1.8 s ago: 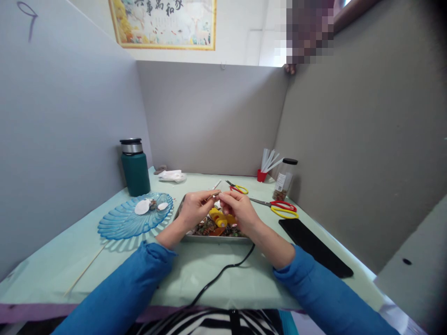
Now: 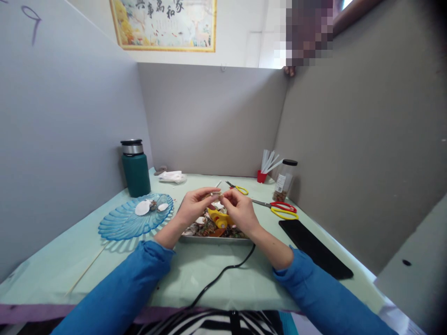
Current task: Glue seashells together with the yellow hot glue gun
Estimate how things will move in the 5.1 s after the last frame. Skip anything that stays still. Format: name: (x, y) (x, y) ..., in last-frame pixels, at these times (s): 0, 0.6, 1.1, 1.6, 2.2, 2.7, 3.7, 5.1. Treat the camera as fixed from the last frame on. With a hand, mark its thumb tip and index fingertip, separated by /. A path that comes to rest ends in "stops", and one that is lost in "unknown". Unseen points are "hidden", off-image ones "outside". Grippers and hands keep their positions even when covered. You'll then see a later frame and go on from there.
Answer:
left hand: (218, 196)/(220, 190) (216, 195)/(218, 191) (217, 197)/(219, 193) (217, 198)/(220, 194) (216, 199)/(221, 195) (216, 199)/(222, 194) (215, 195)/(217, 188) (222, 205)/(220, 193)

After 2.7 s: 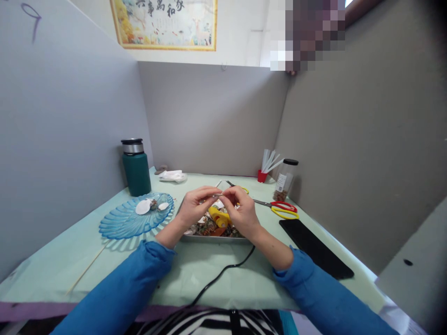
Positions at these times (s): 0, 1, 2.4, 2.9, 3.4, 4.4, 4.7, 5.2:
left hand: (216, 198)/(222, 194) (216, 194)/(218, 187) (222, 204)/(221, 193) (224, 207)/(222, 195) (216, 197)/(217, 192) (220, 204)/(221, 185) (222, 206)/(226, 188) (223, 207)/(226, 192)
right hand: (223, 198)/(223, 199) (222, 197)/(223, 194) (227, 195)/(226, 197) (228, 191)/(227, 192) (225, 193)/(223, 193) (228, 190)/(224, 199) (226, 190)/(226, 200) (226, 193)/(225, 202)

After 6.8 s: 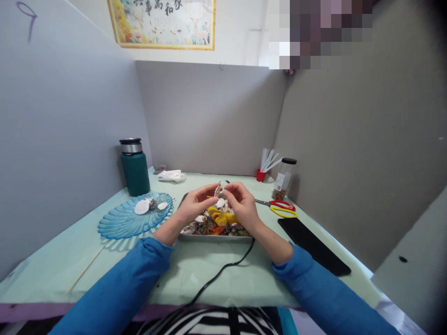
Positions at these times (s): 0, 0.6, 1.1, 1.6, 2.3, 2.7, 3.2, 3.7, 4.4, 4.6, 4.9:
small glued seashell piece: (221, 190) (214, 199) (214, 200) (214, 201) (214, 201) (215, 196) (218, 198) (217, 198) (217, 197) (215, 199) (215, 200)
left hand: (218, 200)/(220, 186) (216, 196)/(219, 197) (217, 198)/(218, 198) (217, 199)/(217, 199) (217, 196)/(217, 201) (216, 196)/(218, 196) stops
right hand: (225, 192)/(226, 191) (222, 196)/(223, 199) (220, 199)/(221, 199) (218, 199)/(222, 201) (218, 199)/(222, 200) (221, 196)/(224, 200) (224, 198)/(223, 199) (223, 199)/(221, 200) (224, 194)/(222, 198) (220, 197)/(219, 200) (220, 198)/(220, 202)

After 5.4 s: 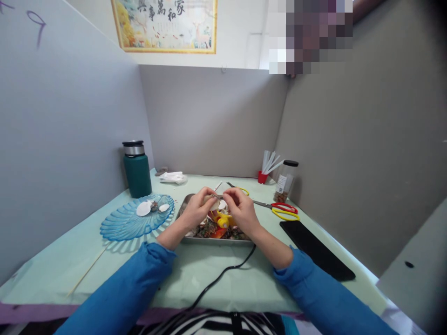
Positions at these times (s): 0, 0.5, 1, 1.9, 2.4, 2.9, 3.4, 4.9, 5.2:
left hand: (218, 198)/(217, 197) (219, 200)/(221, 191) (221, 203)/(222, 194) (222, 211)/(228, 192) (223, 209)/(228, 191) (218, 199)/(224, 191) (218, 200)/(221, 198) (211, 195)/(211, 195) (214, 196)/(213, 194)
right hand: (225, 196)/(224, 199) (224, 199)/(222, 200) (227, 196)/(226, 197) (225, 195)/(228, 206) (226, 195)/(225, 204) (226, 195)/(227, 193) (223, 200)/(222, 201) (214, 206)/(218, 199) (211, 213)/(215, 199)

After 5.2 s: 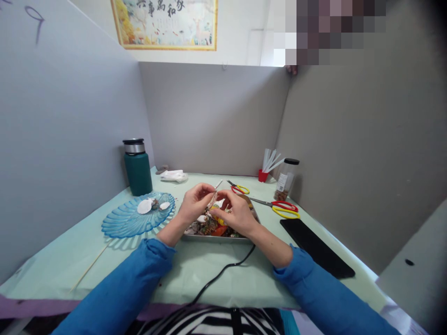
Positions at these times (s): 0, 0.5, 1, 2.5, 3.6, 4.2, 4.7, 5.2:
small glued seashell piece: (212, 200) (215, 200) (219, 196) stops
right hand: (211, 211)/(216, 197) (218, 202)/(222, 202) (223, 196)/(224, 198) stops

